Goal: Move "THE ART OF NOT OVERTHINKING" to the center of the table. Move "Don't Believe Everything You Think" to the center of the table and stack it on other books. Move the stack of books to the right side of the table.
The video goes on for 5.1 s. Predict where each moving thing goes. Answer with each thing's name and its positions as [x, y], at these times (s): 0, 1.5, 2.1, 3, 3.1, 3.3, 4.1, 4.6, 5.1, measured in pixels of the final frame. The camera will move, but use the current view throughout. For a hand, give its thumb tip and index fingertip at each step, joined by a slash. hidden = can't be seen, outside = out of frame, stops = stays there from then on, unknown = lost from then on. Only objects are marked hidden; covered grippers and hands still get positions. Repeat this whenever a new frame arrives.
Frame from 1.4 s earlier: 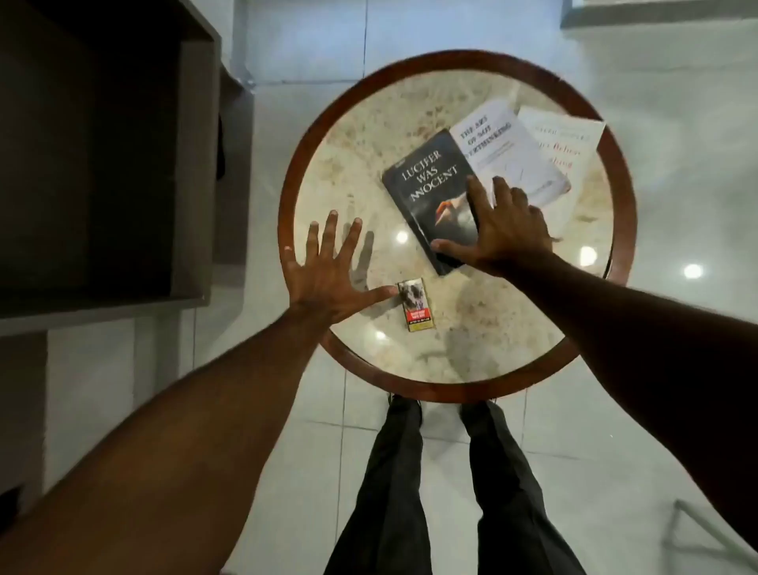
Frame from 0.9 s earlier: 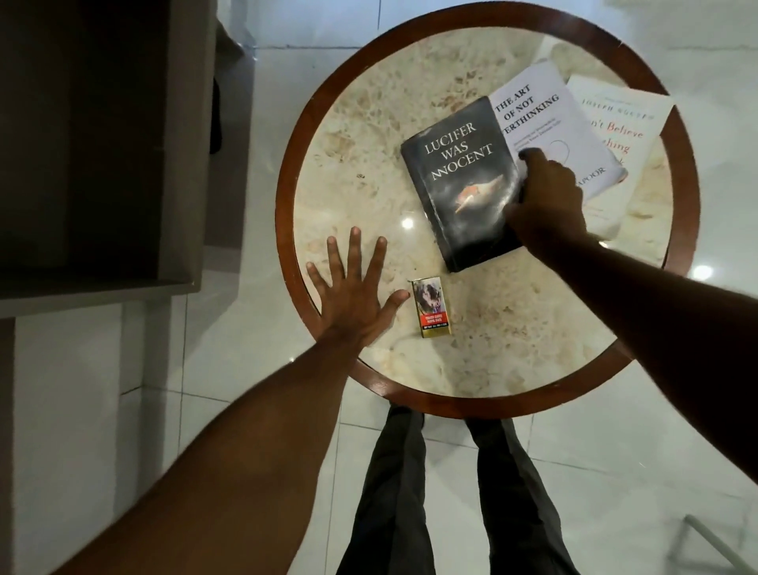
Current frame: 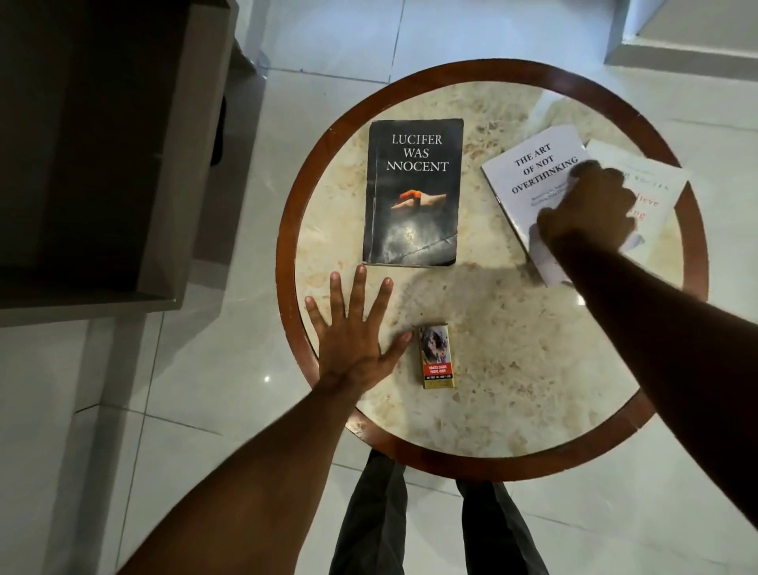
black book "Lucifer Was Innocent": [413, 192] [413, 192] [413, 192] [413, 192] [426, 123] [420, 123] [431, 134] [448, 119] [648, 128]
white book "The Art of Not Overthinking": [554, 202] [414, 201] [414, 201] [414, 201] [424, 133] [417, 138] [430, 155] [444, 138] hidden
cream book "Don't Believe Everything You Think": [640, 204] [609, 220] [544, 166] [426, 211] [427, 210] [423, 216] [428, 205] [443, 204] [617, 215]
left hand: [407, 329]/[382, 277] [407, 330]/[379, 279] [406, 331]/[380, 277] [386, 201]/[380, 210] [392, 204]/[381, 212] [383, 215]/[379, 207] [375, 212]/[368, 179] [389, 213]/[376, 182] [565, 217]/[551, 206]
right hand: [549, 210]/[569, 178] [575, 240]/[597, 225] [557, 192]/[589, 180] [448, 217]/[468, 211] [447, 220]/[467, 213] [456, 224]/[460, 220] [475, 210]/[483, 166] [488, 208]/[494, 175] [659, 209]/[661, 205]

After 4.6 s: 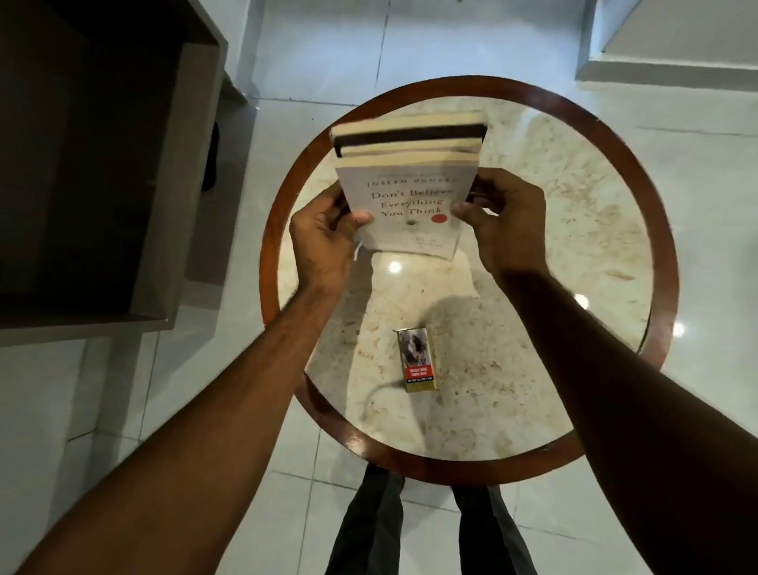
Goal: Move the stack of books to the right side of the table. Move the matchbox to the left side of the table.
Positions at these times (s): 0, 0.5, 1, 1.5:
black book "Lucifer Was Innocent": [409, 128] [603, 129] [594, 150] [596, 148]
cream book "Don't Believe Everything You Think": [409, 206] [581, 212] [582, 223] [595, 222]
left hand: [361, 219]/[348, 190] [533, 217]/[521, 208] [542, 220]/[516, 222] [401, 318]/[377, 269]
right hand: [453, 209]/[455, 177] [619, 205]/[623, 201] [613, 206]/[622, 208] [438, 353]/[472, 307]

